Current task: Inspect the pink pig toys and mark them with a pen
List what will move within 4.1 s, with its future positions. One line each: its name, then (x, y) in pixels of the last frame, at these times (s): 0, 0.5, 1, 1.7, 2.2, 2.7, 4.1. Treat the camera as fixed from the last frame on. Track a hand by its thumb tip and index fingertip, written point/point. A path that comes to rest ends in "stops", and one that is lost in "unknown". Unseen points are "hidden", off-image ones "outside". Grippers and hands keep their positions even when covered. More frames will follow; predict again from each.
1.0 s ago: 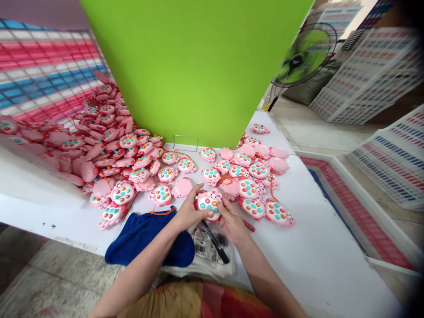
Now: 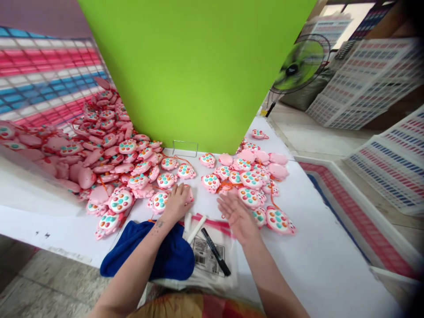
pink pig toy: (185, 195) (205, 212) (209, 207) (213, 210) (222, 187) stops
pink pig toy: (159, 202) (159, 202) (159, 202) (159, 202) (166, 203) (206, 209) (213, 201)
left hand: (190, 203)/(190, 186) (205, 206)/(207, 205) (207, 212)/(203, 192) (186, 204)/(185, 190) (174, 207)/(169, 190) (207, 220)/(194, 191) (207, 212)/(198, 184)
right hand: (235, 199)/(230, 193) (214, 210)/(210, 199) (212, 219)/(218, 195) (219, 204)/(216, 200) (226, 203)/(225, 198) (213, 212)/(211, 199) (222, 196)/(218, 191)

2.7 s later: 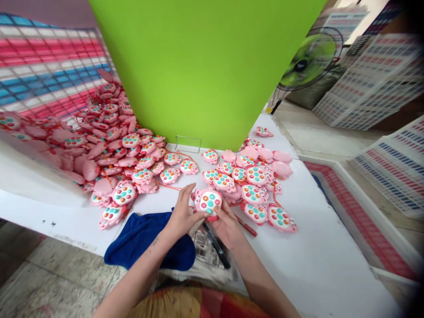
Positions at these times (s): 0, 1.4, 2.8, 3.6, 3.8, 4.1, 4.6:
pink pig toy: (209, 202) (216, 196) hidden hidden hidden hidden hidden
pink pig toy: (189, 166) (189, 166) (197, 194) (203, 200) (202, 201) (202, 202) (233, 176)
pink pig toy: (170, 175) (170, 175) (170, 175) (170, 175) (170, 175) (170, 175) (168, 191)
left hand: (209, 214)/(197, 185) (209, 207)/(201, 179) (203, 205)/(193, 179) (211, 218)/(198, 184) (209, 216)/(197, 184) (203, 204)/(193, 182) (179, 196)/(176, 182)
right hand: (215, 206)/(214, 194) (225, 191)/(221, 186) (205, 196)/(206, 181) (207, 199)/(207, 189) (208, 198)/(206, 190) (211, 197)/(206, 188) (239, 183)/(237, 179)

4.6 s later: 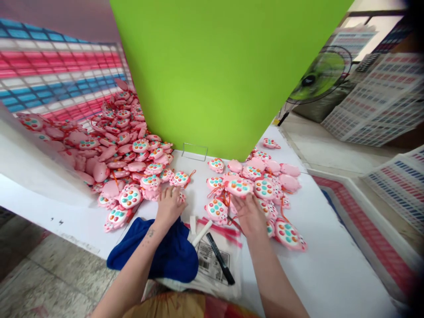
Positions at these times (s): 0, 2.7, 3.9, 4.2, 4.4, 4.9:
pink pig toy: (174, 197) (220, 201) (231, 196) stops
pink pig toy: (180, 179) (180, 179) (207, 207) (206, 210) (207, 211) hidden
left hand: (184, 203)/(182, 188) (196, 196)/(196, 187) (210, 221)/(202, 191) (212, 223)/(202, 192) (210, 217)/(201, 190) (190, 199)/(187, 184)
right hand: (246, 194)/(244, 190) (227, 202)/(229, 193) (213, 214)/(218, 195) (216, 212)/(214, 199) (219, 210)/(214, 198) unknown

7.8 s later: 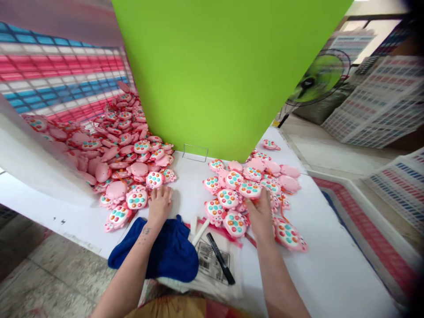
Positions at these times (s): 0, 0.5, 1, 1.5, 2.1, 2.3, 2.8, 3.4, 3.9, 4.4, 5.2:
pink pig toy: (161, 193) (185, 201) (205, 214) (207, 215) (205, 215) (204, 217) (203, 217) (211, 220) (211, 222) (195, 235) (186, 258)
left hand: (170, 201)/(171, 188) (184, 195)/(184, 191) (200, 201)/(200, 196) (209, 216)/(202, 191) (212, 224)/(203, 195) (207, 208)/(206, 205) (193, 198)/(204, 205) (220, 235)/(213, 211) (219, 235)/(212, 212) (204, 244)/(195, 222) (193, 263)/(185, 243)
right hand: (248, 199)/(264, 187) (240, 196)/(241, 186) (213, 208)/(207, 201) (213, 209)/(208, 200) (215, 208)/(209, 201) (210, 210)/(206, 199) (211, 211)/(205, 200) (217, 205)/(212, 210) (225, 202)/(216, 215) (214, 228)/(210, 227) (217, 234)/(213, 235)

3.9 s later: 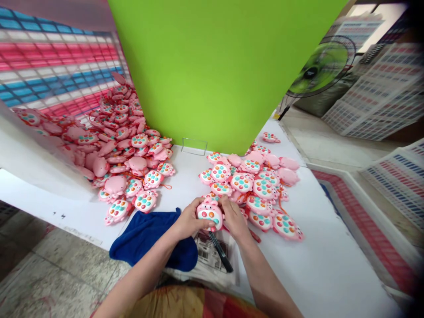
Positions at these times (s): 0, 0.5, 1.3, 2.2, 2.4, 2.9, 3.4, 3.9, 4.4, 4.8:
pink pig toy: (209, 214) (194, 227) (184, 248) (184, 254) (181, 264) (178, 265) (176, 264) stops
red pen-like tool: (254, 236) (254, 236) (254, 236) (265, 251) (269, 250) (201, 243) (196, 250) (192, 252) stops
left hand: (217, 226)/(211, 205) (202, 235)/(194, 214) (192, 254)/(185, 235) (193, 262)/(185, 238) (191, 269)/(182, 245) (187, 271)/(180, 246) stops
right hand: (223, 195)/(215, 207) (213, 219)/(209, 219) (216, 226)/(212, 226) (266, 256)/(266, 244) (265, 261)/(267, 245) (202, 246)/(197, 237) (192, 251)/(187, 245) (190, 251)/(184, 248) stops

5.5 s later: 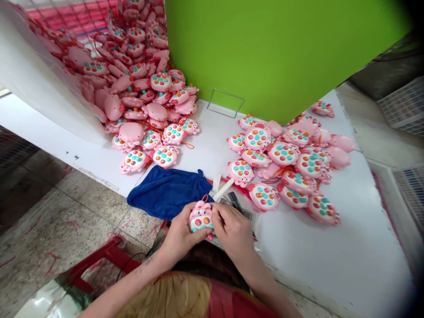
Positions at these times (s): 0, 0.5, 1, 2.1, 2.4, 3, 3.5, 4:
pink pig toy: (201, 220) (201, 220) (201, 219) (216, 205) (284, 145) (294, 138) stops
pink pig toy: (165, 156) (165, 156) (165, 156) (165, 156) (163, 156) (209, 179) (210, 197) (212, 200)
red pen-like tool: (219, 214) (219, 215) (219, 215) (230, 214) (234, 214) hidden hidden hidden
left hand: (211, 230)/(200, 205) (209, 229)/(199, 204) (210, 228)/(199, 204) (202, 190)/(200, 177) (176, 163)/(169, 145) (211, 189)/(205, 160) (210, 194)/(206, 174) (223, 222)/(210, 177)
right hand: (217, 210)/(210, 207) (217, 211)/(210, 209) (216, 210)/(210, 203) (227, 191)/(221, 180) (290, 165)/(296, 156) (215, 185)/(212, 169) (219, 193)/(210, 179) (216, 196)/(212, 183)

